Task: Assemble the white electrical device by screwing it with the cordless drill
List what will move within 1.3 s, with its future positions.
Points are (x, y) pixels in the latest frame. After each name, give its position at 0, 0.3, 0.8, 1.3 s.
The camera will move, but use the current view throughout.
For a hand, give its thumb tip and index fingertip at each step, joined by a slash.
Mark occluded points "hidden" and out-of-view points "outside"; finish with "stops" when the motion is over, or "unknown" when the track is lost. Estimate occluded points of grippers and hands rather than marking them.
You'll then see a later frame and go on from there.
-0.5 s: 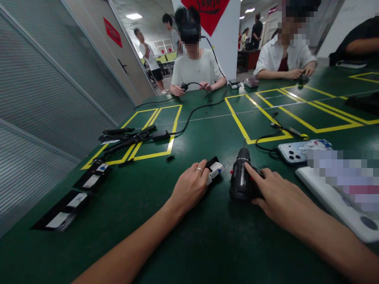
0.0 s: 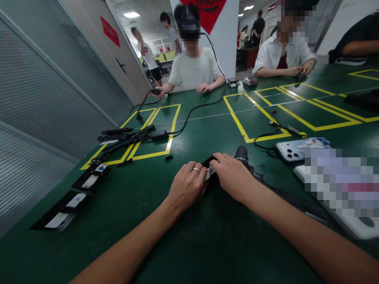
white electrical device with blue switch: (210, 172) (207, 170) (208, 164) (209, 156)
black plastic housing: (208, 163) (203, 173) (204, 172) (138, 195)
left hand: (207, 177)/(206, 173) (209, 177)/(206, 170) (210, 176)/(206, 161) (146, 192)/(132, 185)
right hand: (222, 170)/(214, 169) (220, 170)/(214, 166) (222, 166)/(216, 160) (223, 165)/(219, 156)

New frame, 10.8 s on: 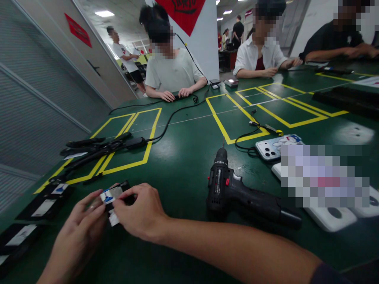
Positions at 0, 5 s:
white electrical device with blue switch: (113, 205) (108, 212)
black plastic housing: (119, 197) (108, 202)
right hand: (118, 204)/(120, 200) (110, 213)/(115, 202)

